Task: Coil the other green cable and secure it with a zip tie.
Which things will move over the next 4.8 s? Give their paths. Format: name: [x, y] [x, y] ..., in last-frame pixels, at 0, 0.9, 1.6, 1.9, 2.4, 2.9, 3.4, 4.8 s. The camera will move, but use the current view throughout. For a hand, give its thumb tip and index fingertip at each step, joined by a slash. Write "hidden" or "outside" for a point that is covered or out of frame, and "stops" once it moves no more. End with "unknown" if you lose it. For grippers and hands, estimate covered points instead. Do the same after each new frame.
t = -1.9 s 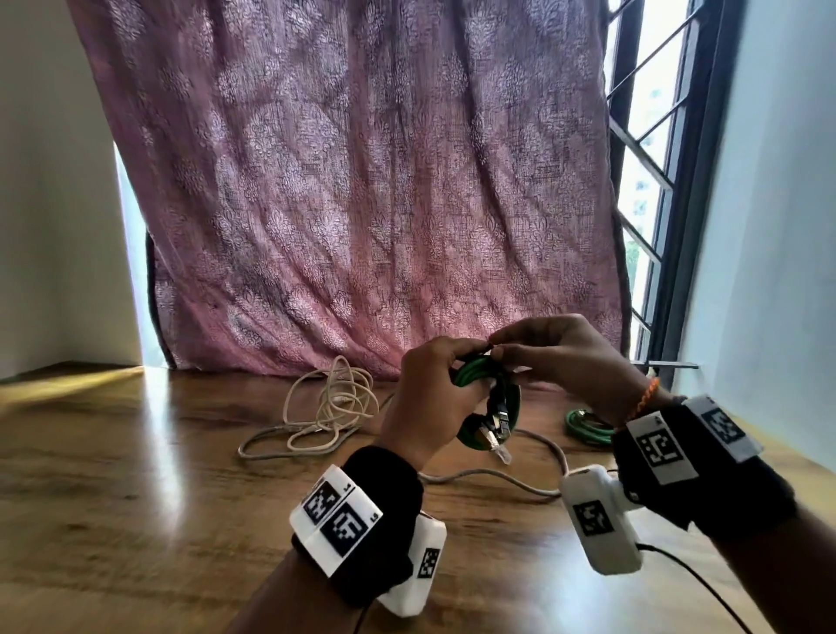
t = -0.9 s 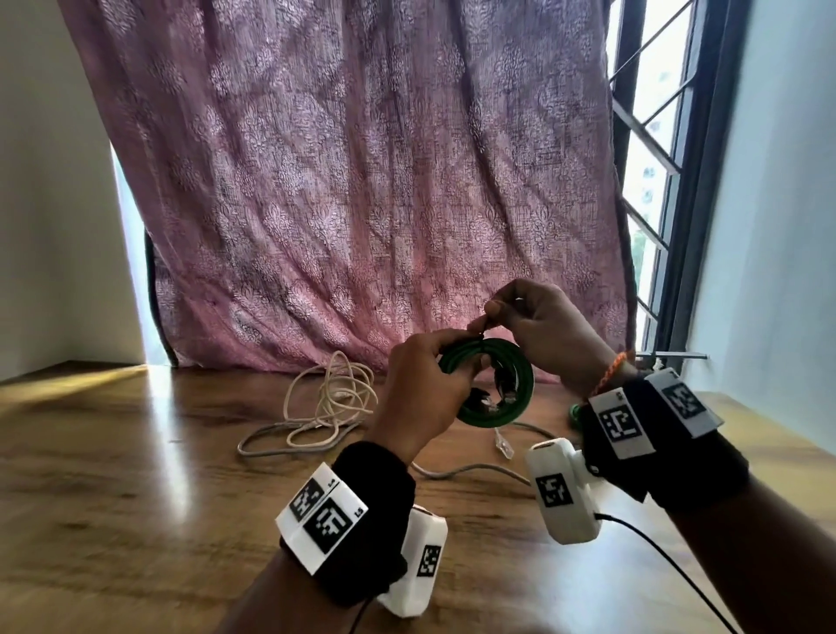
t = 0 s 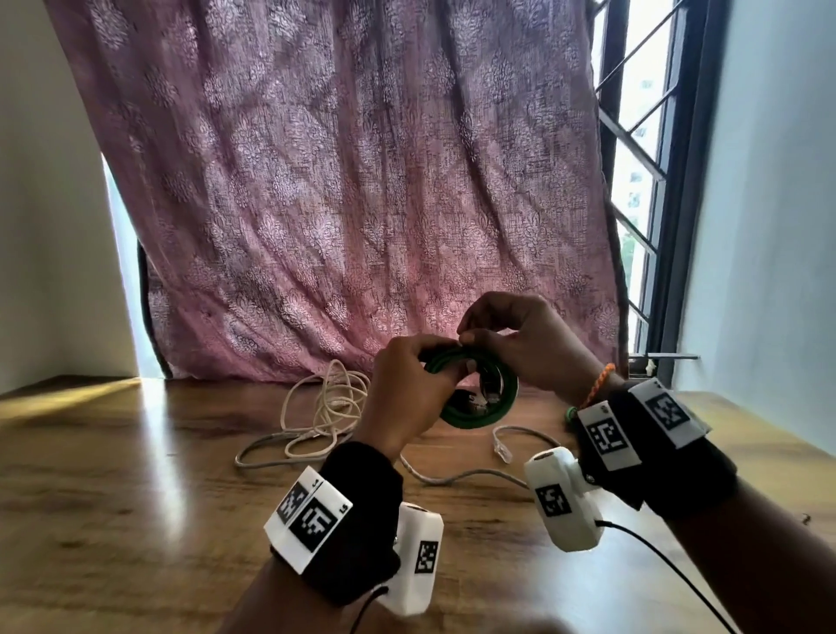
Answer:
green coiled cable: [475, 386] [450, 377] [447, 371] [460, 378] [443, 340] [451, 342] [448, 343] [451, 351]
thin black zip tie: [461, 342] [456, 321] [451, 328] [469, 310] [471, 327] [484, 327] [479, 327] [475, 340]
left hand: [474, 358]/[464, 341] [460, 352]/[449, 333] [456, 343]/[445, 323] [465, 339]/[454, 318] [471, 350]/[453, 292] [475, 349]/[460, 295] [474, 348]/[461, 301] [478, 360]/[471, 309]
right hand: [463, 338]/[462, 334] [455, 321]/[461, 299] [456, 321]/[451, 316] [465, 325]/[476, 316] [472, 322]/[466, 313] [489, 318]/[481, 321] [487, 317]/[481, 323] [481, 336]/[472, 332]

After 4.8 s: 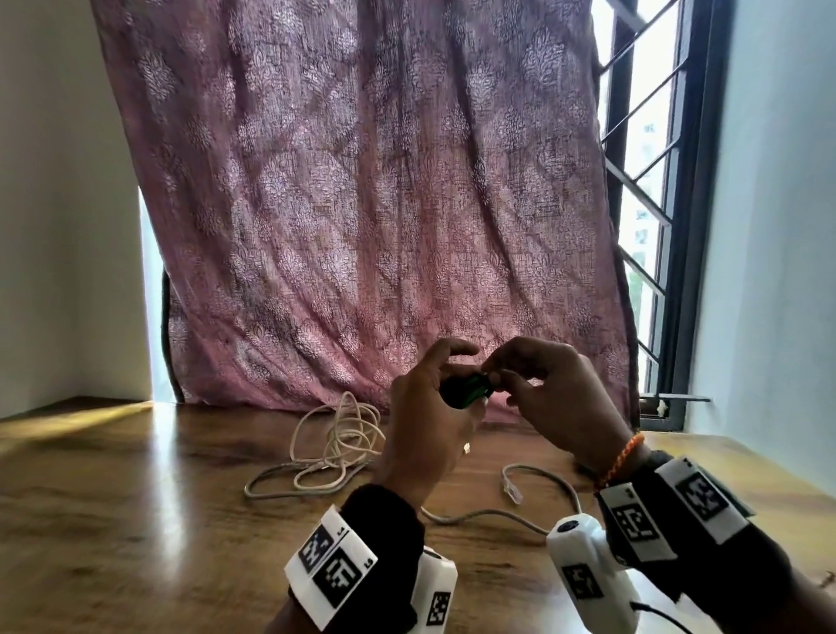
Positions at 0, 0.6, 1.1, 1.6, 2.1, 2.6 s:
thin black zip tie: [489, 379] [483, 375] [482, 362] [485, 375] [485, 369] [485, 381]
left hand: [491, 400]/[485, 350] [484, 386]/[468, 343] [487, 381]/[461, 339] [487, 389]/[466, 342] [491, 384]/[469, 340] [488, 395]/[468, 344]
right hand: [494, 376]/[486, 371] [488, 366]/[479, 366] [484, 362]/[485, 347] [499, 365]/[479, 366] [496, 365]/[482, 363] [501, 376]/[481, 377]

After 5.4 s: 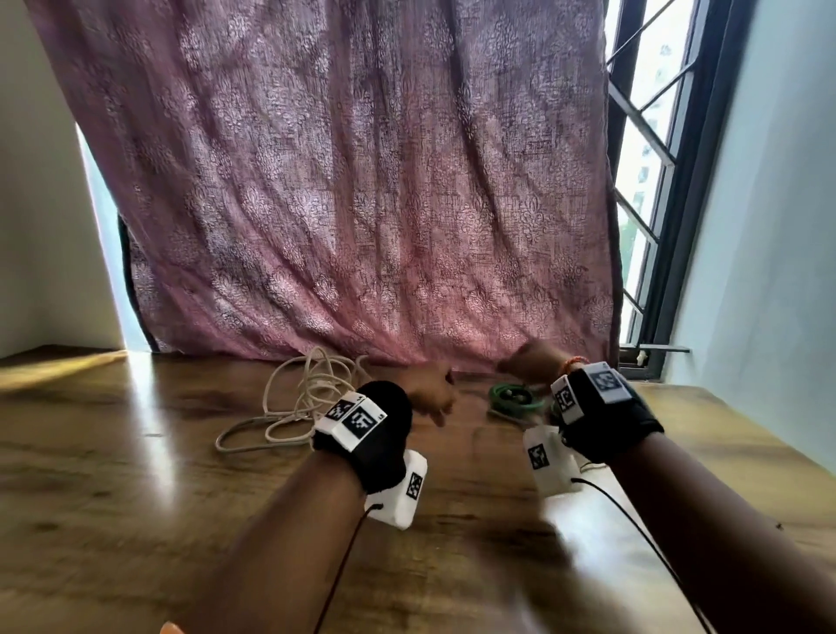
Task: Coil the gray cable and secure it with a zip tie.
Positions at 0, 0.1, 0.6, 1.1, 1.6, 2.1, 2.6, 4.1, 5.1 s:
gray cable: [457, 390] [453, 348] [374, 272] [345, 266] [390, 246] [403, 291] [411, 319] [368, 339] [446, 229]
tangled white cable: [313, 388] [313, 388] [313, 388] [294, 462] [426, 377] stops
left hand: [455, 397]/[454, 400] [445, 348]/[443, 347] [296, 273]/[291, 289] [332, 197]/[343, 193] [332, 382]/[331, 380] [276, 290]/[284, 296] [298, 342]/[302, 351] [302, 272]/[298, 247] [365, 225]/[370, 231]
right hand: [488, 366]/[508, 380] [451, 345]/[466, 375] [456, 261]/[449, 294] [368, 283]/[369, 306] [415, 233]/[405, 258] [445, 293]/[433, 308] [475, 307]/[470, 320] [442, 290]/[432, 297] [523, 256]/[521, 286]

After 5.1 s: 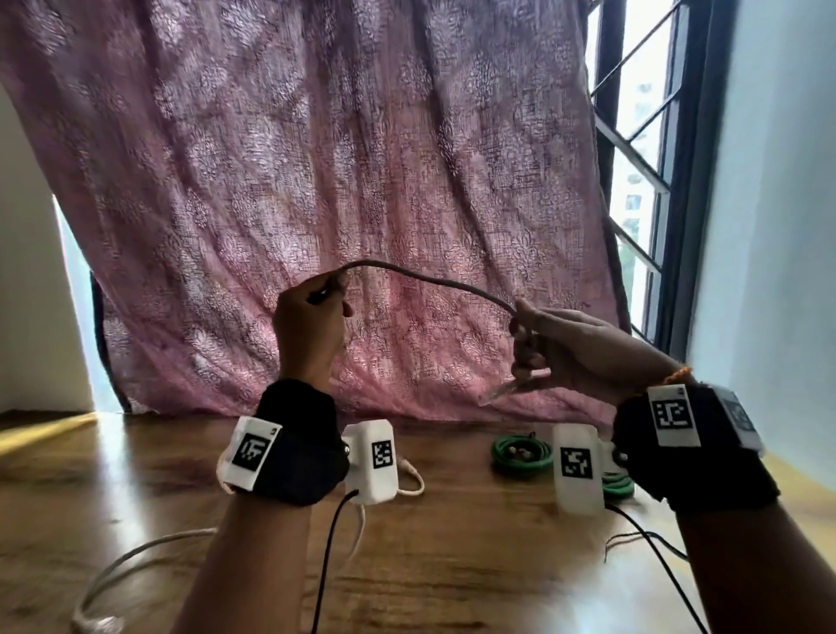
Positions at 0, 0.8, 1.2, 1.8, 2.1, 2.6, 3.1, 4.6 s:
gray cable: [425, 277] [424, 301] [516, 279] [556, 308] [515, 291] [483, 302] [525, 298] [470, 304]
left hand: [341, 271]/[349, 277] [320, 297]/[320, 299] [428, 340]/[428, 344] [496, 349]/[498, 359] [472, 278]/[469, 296] [404, 251]/[406, 261] [514, 330]/[480, 381] [463, 285]/[442, 278]
right hand: [518, 300]/[519, 334] [535, 314]/[568, 344] [673, 223]/[712, 233] [656, 238]/[635, 222] [568, 267]/[561, 278] [501, 298]/[504, 334] [545, 261]/[536, 248] [477, 294]/[470, 319]

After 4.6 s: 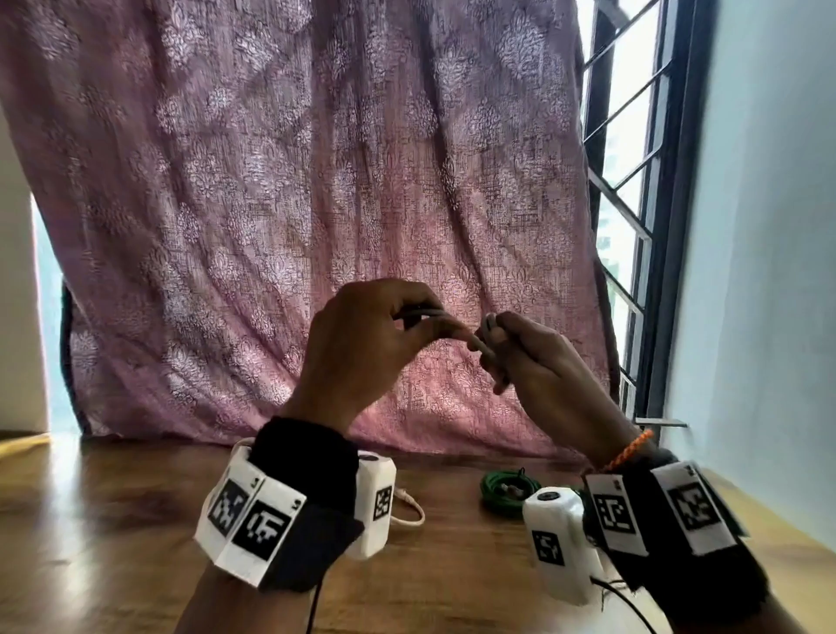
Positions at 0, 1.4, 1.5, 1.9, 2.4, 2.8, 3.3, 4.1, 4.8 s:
gray cable: [481, 340] [553, 302] [558, 302] [566, 315] [559, 334] [554, 320] [503, 336] [509, 327] [529, 336]
left hand: [479, 322]/[453, 312] [503, 349]/[504, 386] [502, 362]/[505, 391] [528, 382]/[531, 392] [547, 363]/[527, 367] [546, 358]/[539, 340] [527, 347]/[516, 330] [489, 314]/[505, 320] [499, 304]/[513, 333]
right hand: [486, 330]/[477, 354] [598, 260]/[579, 288] [605, 262]/[592, 282] [605, 277]/[575, 270] [566, 284]/[559, 291] [531, 303]/[533, 320] [503, 307]/[506, 355] [518, 285]/[501, 362] [548, 269]/[521, 345]

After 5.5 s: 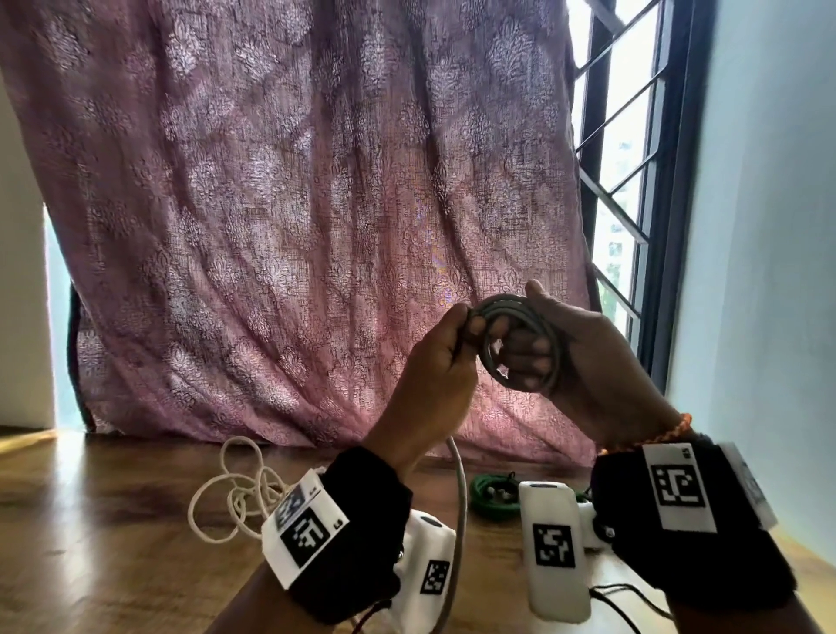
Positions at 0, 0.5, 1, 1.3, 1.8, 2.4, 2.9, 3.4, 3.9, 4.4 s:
gray cable: [517, 342] [521, 324] [548, 333] [525, 334] [582, 325] [517, 321] [490, 339] [493, 351] [486, 349] [487, 343]
left hand: [480, 319]/[490, 341] [496, 365]/[508, 371] [533, 376]/[523, 387] [525, 357]/[514, 358] [519, 398]/[533, 388] [496, 336]/[490, 325] [480, 324]/[465, 315] [482, 312]/[484, 341] [466, 311]/[470, 331] [469, 308]/[472, 333]
right hand: [526, 278]/[492, 328] [538, 282]/[508, 281] [539, 294]/[536, 314] [502, 325]/[511, 341] [605, 274]/[603, 274] [500, 315]/[492, 320] [489, 296]/[474, 361] [494, 299]/[504, 352] [486, 287]/[458, 328] [481, 278]/[456, 323]

